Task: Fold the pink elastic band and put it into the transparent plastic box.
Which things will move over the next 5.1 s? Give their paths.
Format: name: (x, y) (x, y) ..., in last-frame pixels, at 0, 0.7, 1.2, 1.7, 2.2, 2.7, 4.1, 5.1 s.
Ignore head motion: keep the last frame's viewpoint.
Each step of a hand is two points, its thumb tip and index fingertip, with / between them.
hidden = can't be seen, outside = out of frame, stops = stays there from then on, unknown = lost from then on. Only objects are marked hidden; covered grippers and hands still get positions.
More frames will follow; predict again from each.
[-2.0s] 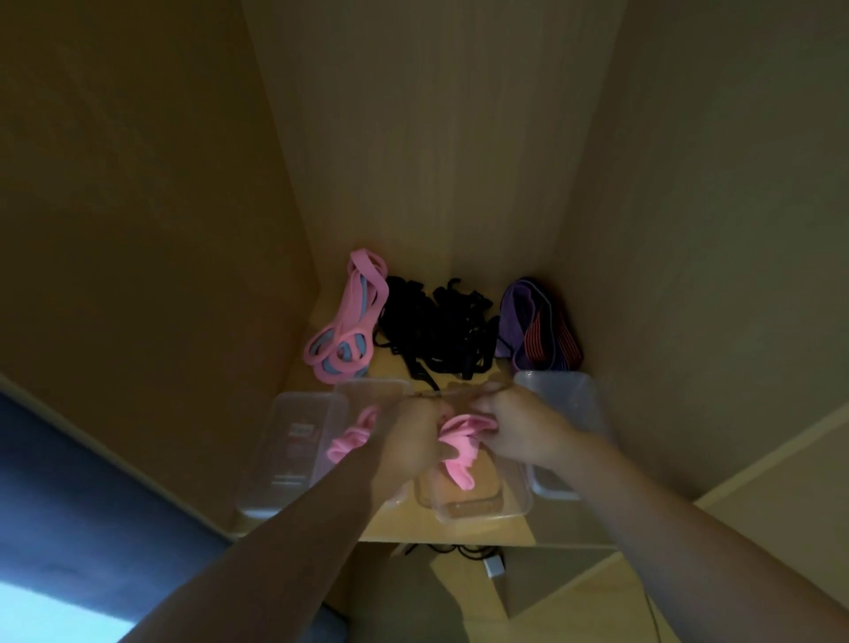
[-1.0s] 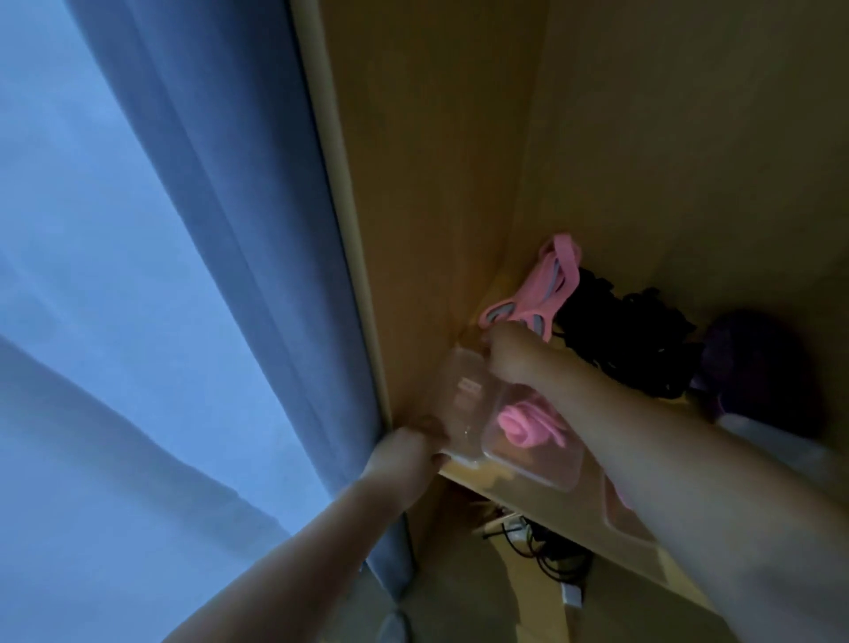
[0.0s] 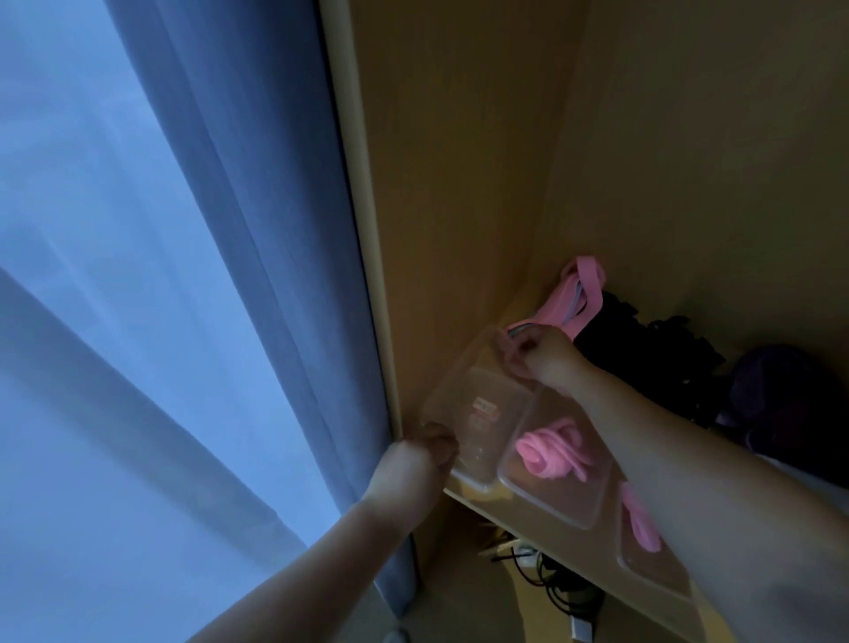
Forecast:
clear plastic lid: (471, 395) (656, 359) (703, 519) (685, 521) (690, 524) (683, 521) (647, 536) (619, 442)
clear plastic box: (655, 544) (655, 544) (655, 544) (655, 544) (655, 544) (655, 544) (630, 533) (608, 446)
rolled pink elastic band: (641, 517) (641, 517) (641, 517) (641, 517) (641, 517) (641, 517) (643, 521) (621, 434)
lidded clear box with pink band: (557, 457) (557, 457) (557, 457) (557, 457) (557, 457) (557, 457) (593, 469) (627, 455)
left hand: (452, 457)/(457, 460) (633, 440)/(643, 434) (649, 610)/(671, 588) (610, 595)/(636, 592) (697, 581)/(688, 508) (695, 584)/(683, 506) (643, 634)/(663, 601) (577, 539)/(634, 514)
right hand: (514, 358)/(507, 352) (712, 321)/(695, 310) (675, 431)/(663, 432) (679, 441)/(666, 450) (656, 458)/(643, 431) (644, 438)/(644, 413) (651, 476)/(653, 445) (675, 395)/(644, 365)

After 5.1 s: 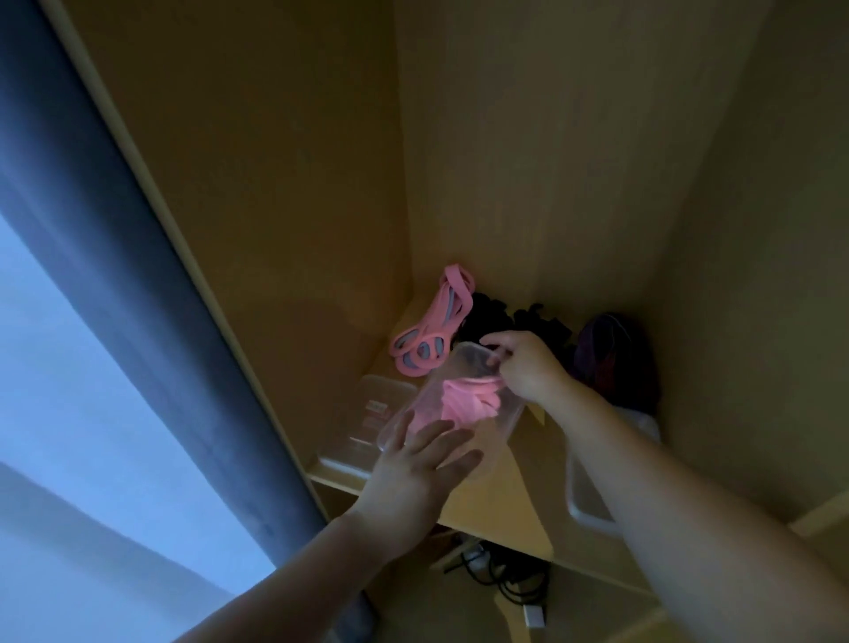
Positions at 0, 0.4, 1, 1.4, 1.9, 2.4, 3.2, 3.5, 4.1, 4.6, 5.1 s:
clear plastic lid: (464, 404) (440, 407) (448, 373) (445, 371) (442, 363) stops
clear plastic box: (464, 412) (437, 410) (445, 375) (444, 374) stops
rolled pink elastic band: (470, 399) (444, 397) (443, 363) stops
empty clear plastic box: (610, 471) (610, 471) (610, 471) (610, 471) (610, 471) (608, 459) (602, 444) (570, 407) (520, 455) stops
stack of clear plastic boxes: (610, 477) (610, 477) (610, 477) (610, 477) (610, 477) (604, 463) (602, 454) (601, 447) (614, 468) (615, 458) (587, 445)
left hand: (442, 493)/(476, 457) (416, 505)/(441, 450) (438, 462)/(457, 409) (427, 452)/(449, 410) (460, 434)/(490, 409) (497, 494)/(527, 482) (562, 464)/(594, 441) (549, 457)/(563, 459) (491, 507)/(486, 499) (477, 502)/(489, 495) (420, 472)/(436, 463)
right hand: (505, 359)/(483, 341) (461, 359)/(457, 348) (474, 357)/(459, 359) (471, 364)/(458, 370) (545, 389)/(538, 384) (606, 523)/(585, 529) (613, 518)/(591, 505) (579, 483)/(577, 473) (597, 528)/(594, 525) (604, 522)/(587, 517) (508, 437)/(508, 420)

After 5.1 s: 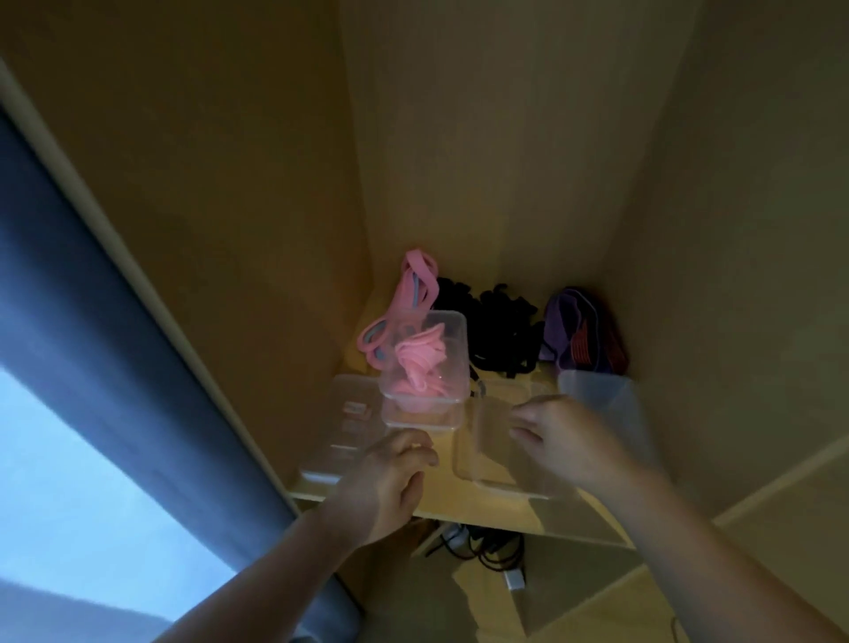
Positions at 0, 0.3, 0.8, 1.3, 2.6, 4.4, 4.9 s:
pink elastic bands with loop handles: (406, 304) (406, 304) (406, 304) (407, 296) (382, 174) (343, 274) (348, 293)
left hand: (420, 474)/(435, 462) (395, 384)/(410, 377) (386, 310)/(394, 306) (374, 281)/(377, 282) (373, 229)/(365, 215) (322, 211)/(339, 229) (325, 189)/(344, 209)
right hand: (505, 425)/(501, 407) (489, 355)/(495, 360) (447, 275)/(445, 276) (417, 274)/(418, 286) (397, 116)/(394, 103) (389, 330)/(388, 328) (370, 264)/(367, 263)

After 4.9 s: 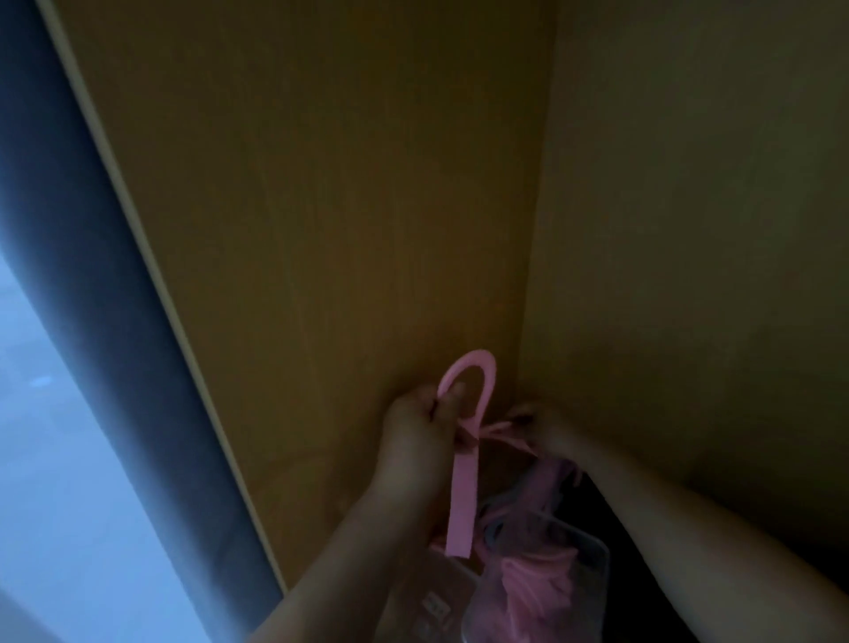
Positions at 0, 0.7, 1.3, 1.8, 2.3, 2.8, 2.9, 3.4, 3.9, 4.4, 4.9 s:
pink elastic bands with loop handles: (466, 471) (526, 304) (549, 316) (521, 373) (510, 401) (513, 403) (516, 401) (532, 354) (628, 253) (677, 324) (661, 328)
left hand: (462, 384)/(476, 407) (511, 190)/(545, 198) (509, 158)/(559, 168) (522, 294)/(523, 278) (513, 341)/(510, 329) (516, 356)/(515, 339) (519, 352)/(519, 337) (535, 262)/(530, 245) (627, 161)/(662, 141) (699, 147)/(746, 180) (698, 195)/(706, 191)
right hand: (504, 432)/(502, 427) (663, 121)/(657, 109) (574, 150)/(575, 131) (548, 247)/(543, 245) (548, 447)/(540, 443) (554, 459)/(545, 448) (562, 438)/(552, 443) (639, 275)/(617, 260) (744, 51)/(718, 37) (717, 74)/(710, 47) (718, 83)/(704, 89)

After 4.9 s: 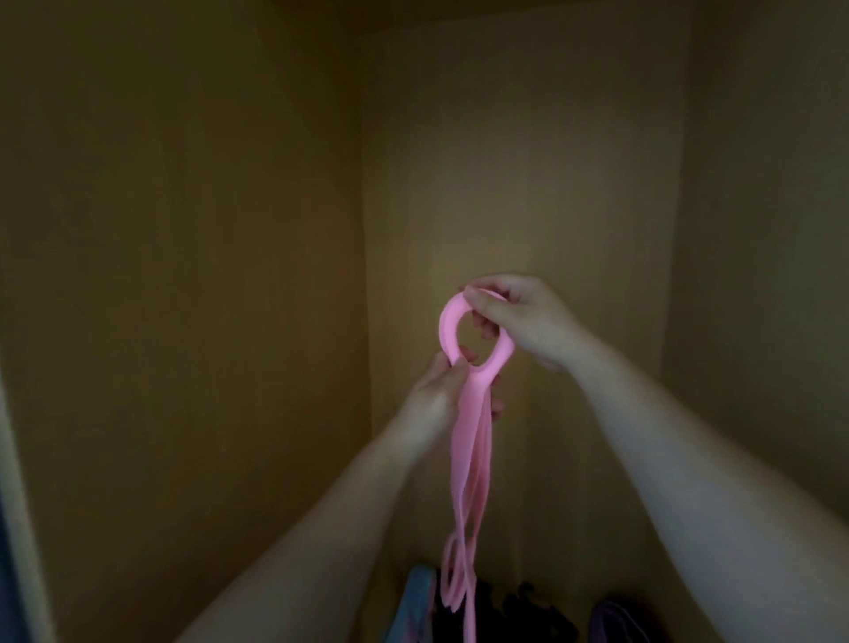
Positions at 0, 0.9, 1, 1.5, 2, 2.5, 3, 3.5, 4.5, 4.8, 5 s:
pink elastic bands with loop handles: (471, 444) (491, 455) (490, 468) (481, 533) (551, 608) (571, 565) (556, 625) (535, 620) (517, 636) (529, 630) (511, 640)
left hand: (470, 354)/(475, 348) (511, 385)/(518, 396) (503, 386)/(519, 401) (488, 428)/(508, 450) (543, 440)/(588, 486) (571, 465)/(604, 523) (555, 512)/(595, 521) (546, 520)/(568, 546) (530, 549)/(543, 595) (546, 568)/(555, 551) (555, 611)/(559, 573)
right hand: (464, 293)/(457, 297) (487, 283)/(484, 285) (486, 288)/(484, 283) (509, 406)/(488, 368) (552, 468)/(531, 435) (573, 449)/(564, 435) (552, 514)/(551, 458) (590, 480)/(564, 476) (545, 543)/(544, 495) stops

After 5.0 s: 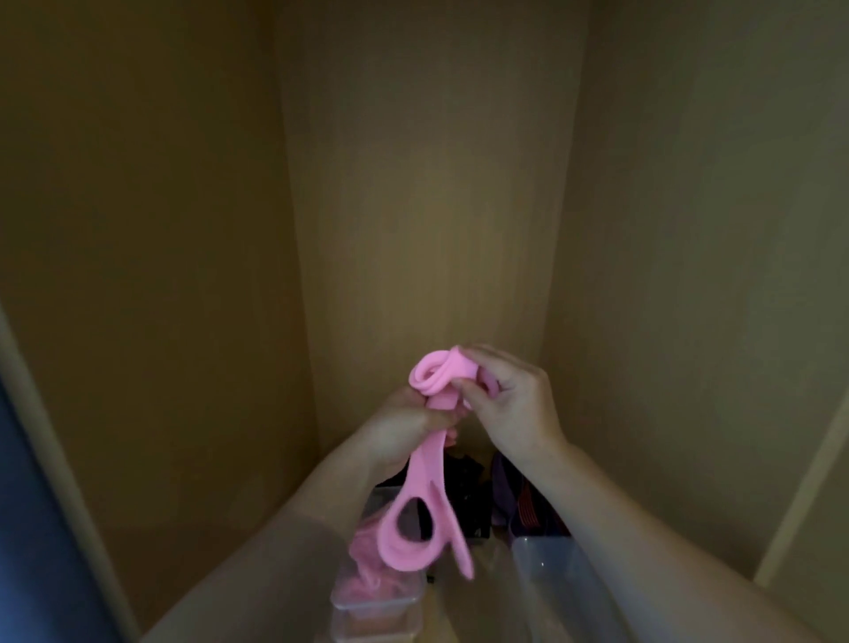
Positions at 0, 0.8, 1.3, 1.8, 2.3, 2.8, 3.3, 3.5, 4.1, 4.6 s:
pink elastic bands with loop handles: (432, 444) (478, 409) (452, 406) (455, 413) (461, 405) (462, 411) (461, 418) (461, 420) (460, 434) (463, 450)
left hand: (464, 421)/(468, 400) (476, 343)/(503, 348) (461, 331)/(482, 370) (469, 340)/(490, 379) (469, 394)/(482, 383) (474, 373)/(482, 381) (480, 397)/(486, 394) (464, 381)/(488, 395) (471, 404)/(476, 399) (474, 442)/(478, 416)
right hand: (460, 380)/(461, 343) (478, 337)/(473, 311) (475, 353)/(469, 319) (474, 369)/(471, 326) (482, 367)/(490, 311) (467, 388)/(465, 332) (470, 387)/(472, 358) (464, 394)/(472, 360) (468, 380)/(451, 367) (471, 433)/(464, 388)

